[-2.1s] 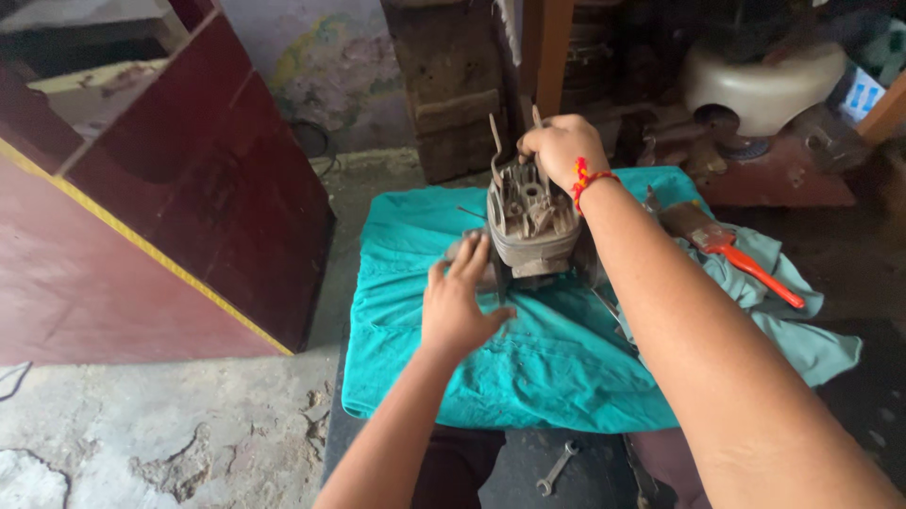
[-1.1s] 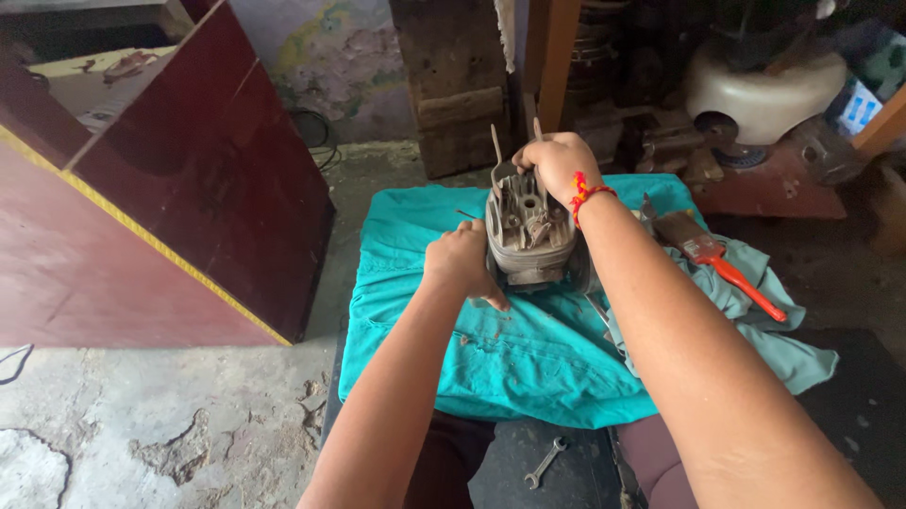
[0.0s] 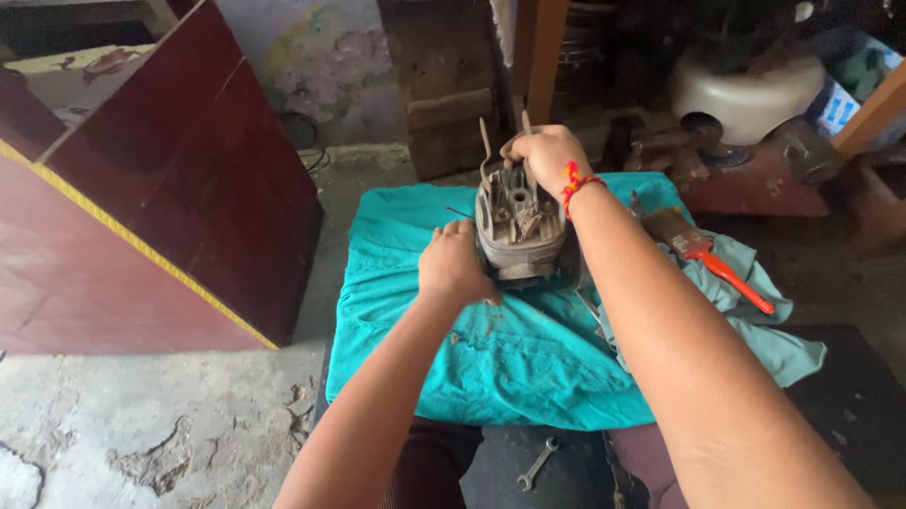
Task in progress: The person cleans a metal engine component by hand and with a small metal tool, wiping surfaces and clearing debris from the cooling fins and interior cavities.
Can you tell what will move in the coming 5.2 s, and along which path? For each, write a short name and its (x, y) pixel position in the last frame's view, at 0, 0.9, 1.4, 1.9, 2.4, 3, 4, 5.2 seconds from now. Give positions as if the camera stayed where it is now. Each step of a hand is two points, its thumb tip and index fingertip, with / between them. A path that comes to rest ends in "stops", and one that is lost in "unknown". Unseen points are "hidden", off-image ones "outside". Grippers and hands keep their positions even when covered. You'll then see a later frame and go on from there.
left hand: (491, 301)/(467, 237) (505, 300)/(458, 218) (504, 297)/(461, 214) (500, 304)/(467, 227) (506, 291)/(481, 216) (467, 224)/(452, 205) (467, 219)/(455, 229) (530, 110)/(518, 74)
right hand: (517, 149)/(505, 154) (516, 152)/(505, 159) (515, 150)/(505, 156) (518, 153)/(508, 161) (516, 154)/(505, 159) (517, 151)/(506, 158) (519, 152)/(509, 161) (512, 127)/(516, 115)

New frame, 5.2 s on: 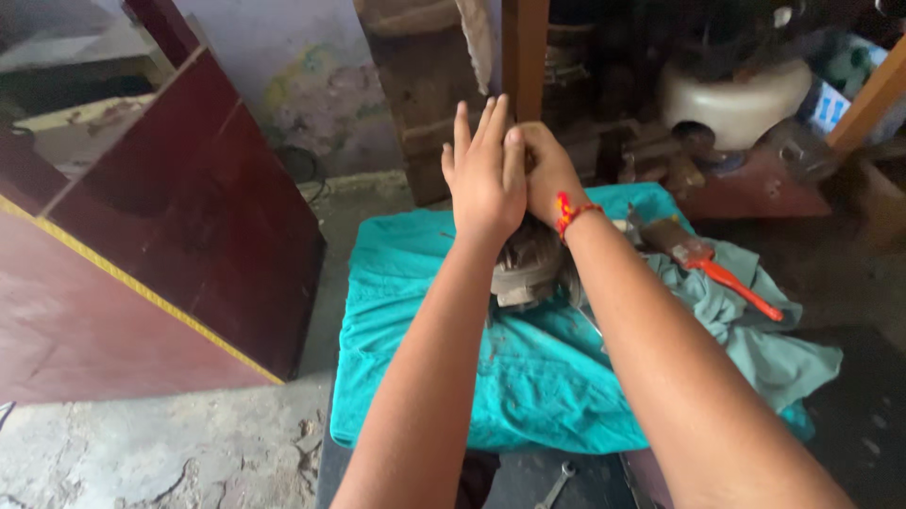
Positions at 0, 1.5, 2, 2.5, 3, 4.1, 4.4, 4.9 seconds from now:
small piece of brown sandpaper: hidden (495, 126) (494, 126) (529, 139) (533, 187) (528, 161) stops
left hand: (514, 132)/(500, 99) (491, 148)/(477, 161) (491, 145)/(478, 163) (493, 148)/(481, 167) (503, 148)/(479, 169) (494, 147)/(479, 164) (495, 137)/(482, 158) (510, 134)/(472, 151)
right hand: (500, 149)/(504, 137) (498, 148)/(508, 129) (501, 144)/(509, 136) (553, 144)/(554, 144) (540, 207)/(529, 174) (523, 162)/(532, 158) (524, 163)/(534, 163) (528, 165)/(536, 166)

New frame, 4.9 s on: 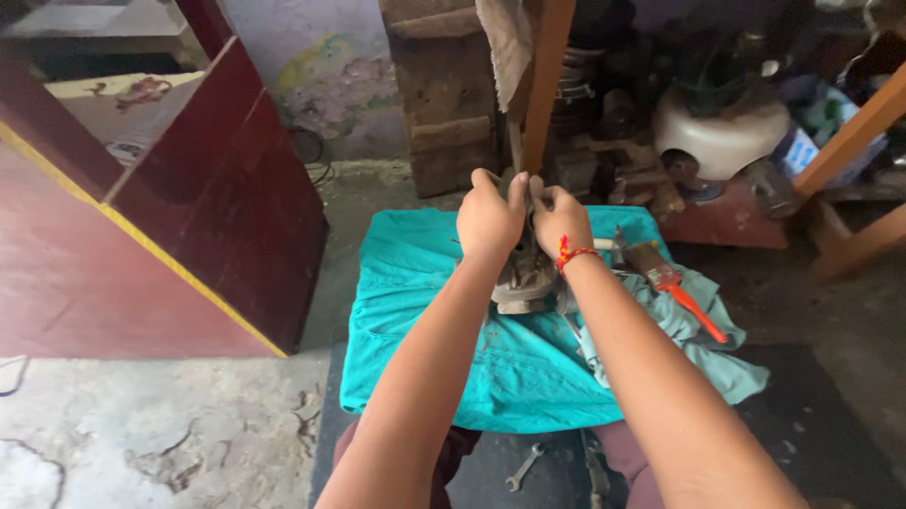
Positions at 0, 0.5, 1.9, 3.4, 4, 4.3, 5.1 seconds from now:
small piece of brown sandpaper: (538, 191) (538, 185) (582, 222) (559, 236) (556, 227) (556, 231) (565, 249)
left hand: (525, 175)/(490, 182) (538, 187)/(491, 185) stops
right hand: (535, 195)/(541, 195) (534, 195)/(538, 196) (579, 225)/(577, 219) (556, 237)/(551, 232) (560, 226)/(554, 225) (560, 228)/(558, 223) (564, 243)/(558, 242)

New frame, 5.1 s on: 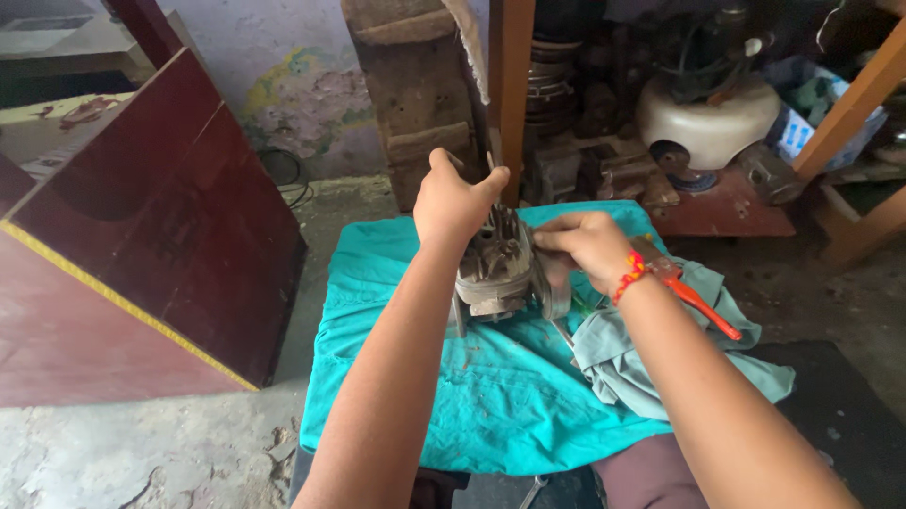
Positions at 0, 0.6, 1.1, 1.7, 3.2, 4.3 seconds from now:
small piece of brown sandpaper: (541, 243) (530, 216) (530, 227) (535, 220) (529, 194) (519, 213)
right hand: (540, 236)/(534, 236) (539, 215)/(528, 204) (535, 230)/(530, 222) (535, 204)/(530, 200) (523, 206)/(518, 183) (519, 217)/(509, 198)

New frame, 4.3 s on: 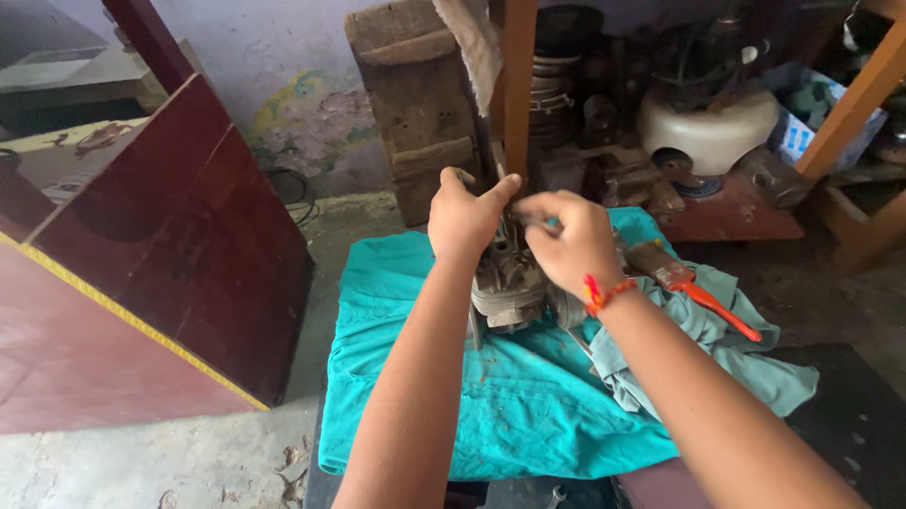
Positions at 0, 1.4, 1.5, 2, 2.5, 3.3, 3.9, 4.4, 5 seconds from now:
small piece of brown sandpaper: (532, 221) (551, 305) (552, 262) (551, 259) (553, 243) (552, 292) (554, 252) (506, 170) (504, 185)
left hand: (517, 178)/(468, 183) (475, 181)/(466, 182) (477, 182)/(467, 183) (478, 188)/(469, 185) (470, 185)/(463, 177) (473, 190)/(460, 184) (476, 190)/(463, 184) (475, 190)/(463, 184) (497, 200)/(496, 171)
right hand: (533, 225)/(522, 206) (580, 290)/(540, 263) (584, 242)/(528, 235) (579, 232)/(528, 228) (587, 210)/(525, 217) (577, 248)/(527, 250) (547, 259)/(546, 266) (513, 177)/(504, 161) (524, 140)/(515, 167)

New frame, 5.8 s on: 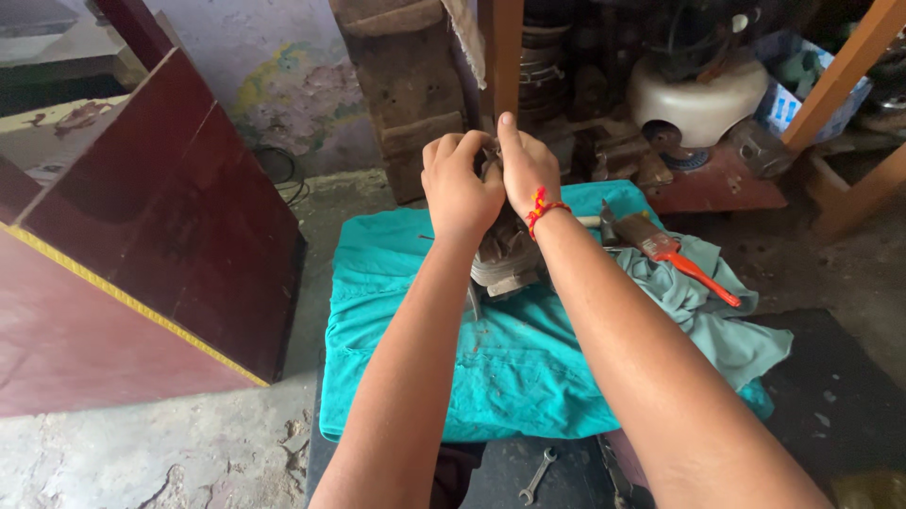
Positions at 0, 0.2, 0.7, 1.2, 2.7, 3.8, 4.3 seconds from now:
left hand: (489, 166)/(492, 147) (493, 168)/(491, 144) (494, 165)/(494, 139) (499, 153)/(493, 131) (507, 191)/(487, 161) stops
right hand: (509, 115)/(497, 153) (502, 120)/(491, 152) (502, 123)/(491, 155) (504, 115)/(496, 149) (569, 217)/(534, 246) (557, 231)/(533, 224) (567, 230)/(542, 253)

